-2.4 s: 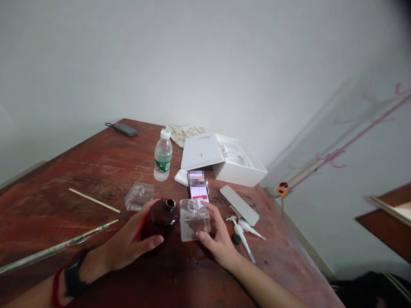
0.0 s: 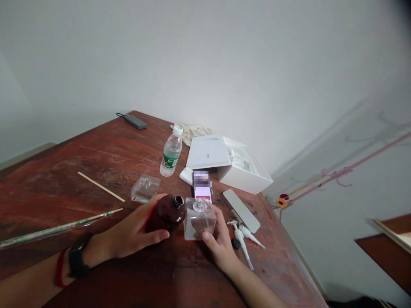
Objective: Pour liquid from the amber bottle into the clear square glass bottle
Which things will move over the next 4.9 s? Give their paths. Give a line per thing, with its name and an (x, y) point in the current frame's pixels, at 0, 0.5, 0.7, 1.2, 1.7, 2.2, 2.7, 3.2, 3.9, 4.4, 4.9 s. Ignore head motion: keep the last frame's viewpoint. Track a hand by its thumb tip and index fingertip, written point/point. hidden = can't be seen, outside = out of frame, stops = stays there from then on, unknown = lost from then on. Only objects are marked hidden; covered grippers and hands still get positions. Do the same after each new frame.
amber glass bottle: (167, 215) (167, 215) (167, 215) (167, 215) (167, 215) (167, 215) (166, 214) (166, 216) (166, 222) stops
clear square glass bottle: (200, 219) (200, 219) (200, 219) (200, 218) (200, 219) (200, 219) (199, 219) (201, 219) (206, 220) (209, 216) (210, 215)
left hand: (170, 233)/(177, 198) (171, 234)/(177, 199) (171, 235)/(176, 200) (171, 235)/(176, 200) (170, 235)/(175, 199) (171, 234)/(177, 200) (171, 234)/(176, 199) (169, 240)/(176, 201) (172, 256)/(175, 204) (172, 253)/(177, 205) (174, 250)/(177, 205)
right hand: (204, 233)/(204, 205) (203, 233)/(204, 206) (203, 233)/(204, 206) (203, 233)/(205, 206) (204, 234)/(204, 206) (204, 232)/(204, 205) (204, 233)/(205, 206) (203, 234)/(207, 203) (210, 238)/(212, 200) (213, 231)/(211, 196) (220, 225)/(210, 198)

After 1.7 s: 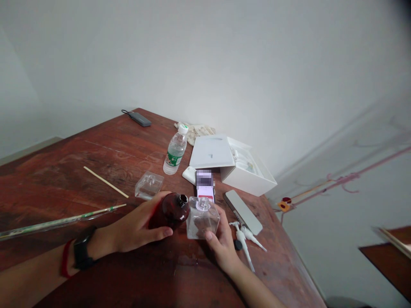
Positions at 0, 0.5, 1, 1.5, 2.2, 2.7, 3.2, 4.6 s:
clear square glass bottle: (203, 218) (203, 218) (202, 218) (204, 218) (209, 219) (213, 216) (213, 214) (211, 209)
left hand: (173, 232)/(179, 197) (174, 231)/(180, 198) (174, 231)/(179, 197) (173, 237)/(180, 199) (174, 253)/(179, 202) (175, 250)/(180, 203) (177, 248)/(180, 203) (175, 245)/(179, 201)
right hand: (206, 233)/(207, 205) (207, 232)/(207, 204) (207, 232)/(208, 205) (206, 233)/(210, 202) (213, 237)/(216, 199) (216, 231)/(215, 196) (223, 225)/(215, 197) (228, 220)/(213, 200)

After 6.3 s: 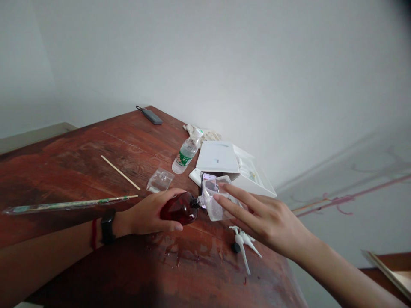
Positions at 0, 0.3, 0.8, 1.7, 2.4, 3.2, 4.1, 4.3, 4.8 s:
clear square glass bottle: (219, 199) (218, 198) (217, 196) (213, 193) (210, 188) (208, 188) (208, 187) (213, 188) (220, 202)
left hand: (184, 231)/(188, 196) (183, 230)/(188, 196) (183, 229)/(189, 195) (183, 230)/(189, 194) (182, 232)/(191, 194) (181, 236)/(190, 195) (180, 238)/(191, 196) (180, 236)/(190, 194) (183, 225)/(191, 195)
right hand: (237, 210)/(216, 198) (236, 208)/(216, 198) (240, 203)/(216, 193) (247, 195)/(214, 190) (243, 195)/(208, 187) (243, 196)/(205, 190) (243, 195)/(204, 189) (244, 196)/(212, 186) (219, 216)/(230, 193)

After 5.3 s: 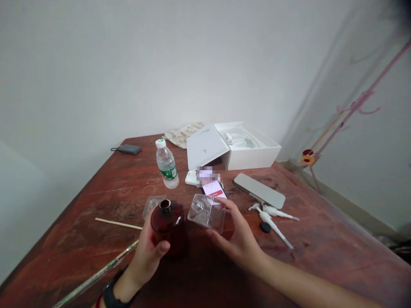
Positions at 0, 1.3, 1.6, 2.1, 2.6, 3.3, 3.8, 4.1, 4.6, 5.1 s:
amber glass bottle: (169, 227) (160, 223) (161, 223) (163, 225) (162, 226) (188, 257) (192, 264) (195, 269) (192, 266) (191, 265)
clear square glass bottle: (207, 214) (200, 223) (200, 223) stops
left hand: (167, 244)/(168, 205) (155, 228)/(154, 206) (155, 230)/(154, 208) (160, 231)/(157, 209) (161, 237)/(159, 205) outside/(183, 229) outside/(189, 238) outside/(192, 242) outside/(191, 237) outside/(192, 238)
right hand: (209, 229)/(214, 201) (204, 240)/(201, 209) (206, 239)/(202, 207) (207, 239)/(203, 207) (209, 239)/(204, 200) (216, 247)/(222, 258) (213, 253)/(239, 263) (215, 253)/(241, 263) (213, 253)/(240, 266) (214, 239)/(230, 263)

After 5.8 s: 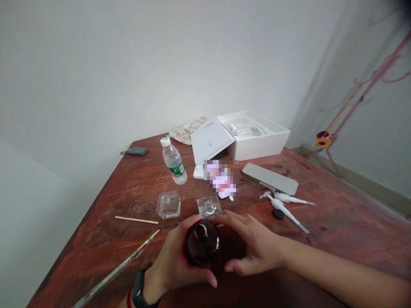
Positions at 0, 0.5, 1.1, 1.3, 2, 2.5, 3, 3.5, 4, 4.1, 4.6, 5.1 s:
amber glass bottle: (203, 244) (208, 249) (199, 233) (194, 226) (188, 219) stops
left hand: (213, 295)/(198, 216) (222, 305)/(204, 221) (214, 261)/(195, 209) (211, 248)/(190, 205) (199, 227)/(176, 198) (197, 225)/(179, 198) (183, 225)/(168, 196) (159, 206)/(152, 190) (170, 208)/(161, 191) (172, 208)/(161, 191) stops
right hand: (224, 275)/(209, 222) (221, 285)/(206, 225) (213, 248)/(227, 241) (215, 238)/(231, 244) (217, 261)/(233, 263) (218, 261)/(231, 264) (217, 261)/(228, 263) stops

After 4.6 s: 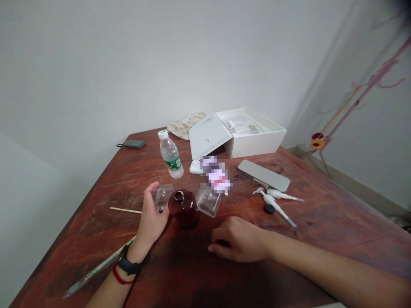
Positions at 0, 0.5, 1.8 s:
left hand: (170, 200)/(158, 184) (170, 200)/(158, 184) (171, 197)/(149, 180)

